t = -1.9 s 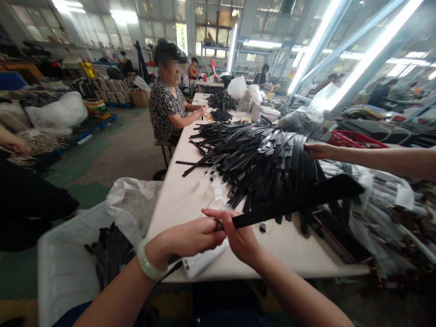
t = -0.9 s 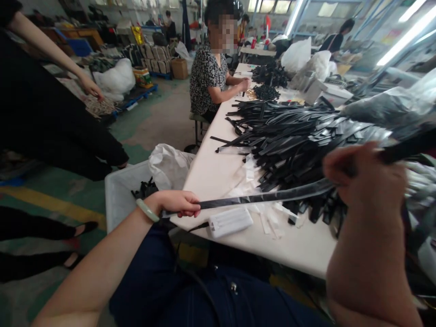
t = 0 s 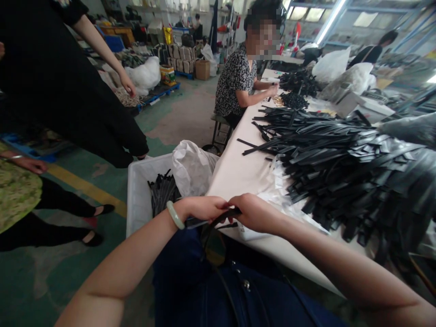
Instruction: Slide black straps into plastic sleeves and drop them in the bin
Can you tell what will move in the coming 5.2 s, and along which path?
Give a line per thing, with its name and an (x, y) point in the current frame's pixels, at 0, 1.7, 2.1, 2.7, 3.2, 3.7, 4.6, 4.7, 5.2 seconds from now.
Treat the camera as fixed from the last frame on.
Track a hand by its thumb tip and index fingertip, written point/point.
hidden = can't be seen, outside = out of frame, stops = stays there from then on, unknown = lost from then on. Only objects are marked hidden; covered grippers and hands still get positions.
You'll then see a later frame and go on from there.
clear plastic sleeve: hidden hidden hidden hidden (337, 203) (321, 223) (305, 237) (303, 238) (309, 238)
left hand: (230, 219)/(230, 225) (196, 177)/(197, 178) (281, 162)/(282, 170) unknown
right hand: (236, 213)/(232, 217) (271, 196)/(267, 192) (313, 228)/(309, 216) unknown

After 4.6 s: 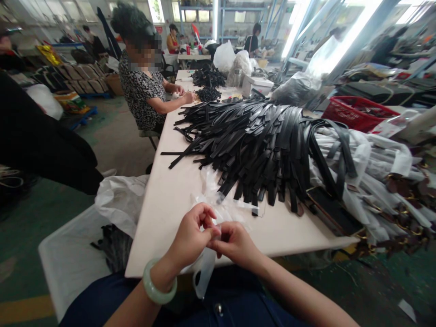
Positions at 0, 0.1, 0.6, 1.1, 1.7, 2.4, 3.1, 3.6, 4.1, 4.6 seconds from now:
clear plastic sleeve: (204, 268) (203, 269) (212, 262) (196, 257) (190, 267) (189, 274) (195, 271) (200, 250) (147, 238) (159, 240)
black strap: hidden hidden hidden (277, 148) (282, 199) (234, 192) (253, 195) (275, 227) (227, 232) (238, 224)
left hand: (217, 231)/(214, 218) (217, 231)/(212, 220) (219, 232)/(210, 240) (209, 227)/(195, 235) (209, 240)/(199, 246) (210, 242)/(211, 250) (214, 228)/(212, 246) (218, 224)/(218, 242) (207, 225)/(209, 240) (228, 219)/(228, 234)
right hand: (203, 248)/(212, 250) (203, 250)/(211, 250) (206, 245)/(211, 250) (267, 160)/(268, 162) (237, 238)/(239, 240) (224, 200)/(213, 212) (228, 212)/(217, 212) (234, 227)/(219, 212) (246, 216)/(225, 206) (258, 214)/(238, 204)

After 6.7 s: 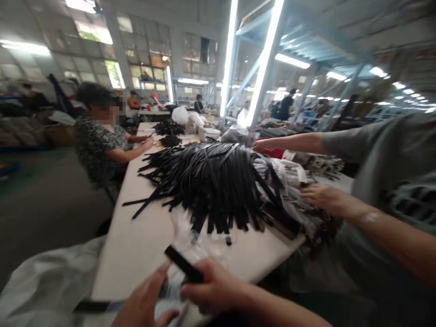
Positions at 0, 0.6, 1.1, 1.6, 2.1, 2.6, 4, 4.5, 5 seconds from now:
clear plastic sleeve: (126, 306) (127, 284) outside outside hidden hidden hidden hidden hidden
black strap: (184, 268) (142, 274) outside outside hidden hidden hidden hidden hidden
clear plastic sleeve: hidden hidden hidden hidden (181, 249) (171, 266) (166, 286) (175, 315) (184, 290)
left hand: (162, 298)/(161, 262) outside unknown
right hand: (181, 294)/(190, 297) (174, 263)/(176, 270) outside (58, 323)/(60, 298) (212, 250)/(207, 245) (186, 242)/(173, 239) (177, 259)/(177, 260) (177, 271)/(190, 270) (175, 258)/(184, 263)

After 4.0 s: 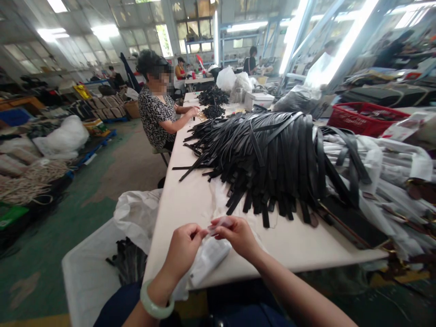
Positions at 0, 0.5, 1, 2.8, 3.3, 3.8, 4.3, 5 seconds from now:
clear plastic sleeve: (202, 245) (208, 271) (217, 254) (195, 267) (191, 265) (191, 268) stops
black strap: hidden hidden hidden (252, 151) (230, 192) (222, 196) (233, 195) (224, 204)
left hand: (206, 229)/(204, 242) (218, 232)/(222, 225) (214, 218)/(213, 224) (208, 242)/(199, 253) (203, 246)/(188, 254) (207, 251)/(200, 258) (206, 253)/(199, 262) (207, 254)/(203, 266)
right hand: (212, 228)/(212, 227) (211, 235)/(223, 239) (210, 225)/(218, 231) (247, 154)/(256, 157) (206, 244)/(212, 242) (201, 241)/(208, 240) (210, 229)/(216, 229) (201, 242)/(205, 239)

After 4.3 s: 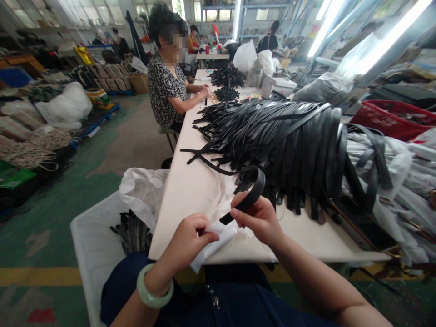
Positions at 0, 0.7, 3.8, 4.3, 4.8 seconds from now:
clear plastic sleeve: (203, 250) (206, 248) (213, 209) (160, 242) (164, 263)
black strap: (258, 182) (242, 190) (249, 160) (162, 240) (159, 257)
left hand: (218, 236)/(211, 243) (220, 237)/(215, 247) (163, 284)/(183, 277) (150, 250)/(152, 258) (164, 282)/(168, 266)
right hand: (230, 213)/(235, 214) (219, 225)/(220, 222) unknown

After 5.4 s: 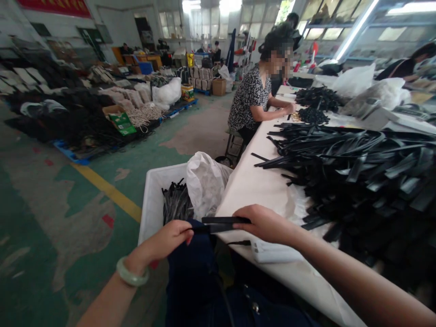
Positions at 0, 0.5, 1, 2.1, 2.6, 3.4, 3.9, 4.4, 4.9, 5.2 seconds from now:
clear plastic sleeve: (211, 229) (166, 235) hidden hidden hidden hidden hidden hidden hidden hidden
black strap: (215, 226) (169, 229) hidden hidden hidden hidden hidden hidden hidden hidden
clear plastic sleeve: hidden hidden hidden (321, 198) (313, 215) (291, 257) (295, 249) (296, 240) (287, 250) (302, 257)
black strap: hidden hidden hidden hidden hidden hidden hidden (402, 202) outside outside
right hand: (232, 229)/(235, 229) (181, 179)/(181, 184) (237, 194)/(237, 191) (350, 236)/(340, 229) (293, 233)/(292, 216) (301, 240)/(296, 246) (370, 213)/(358, 217) (384, 211)/(386, 222) (407, 233)/(423, 249) (389, 223)/(376, 233)

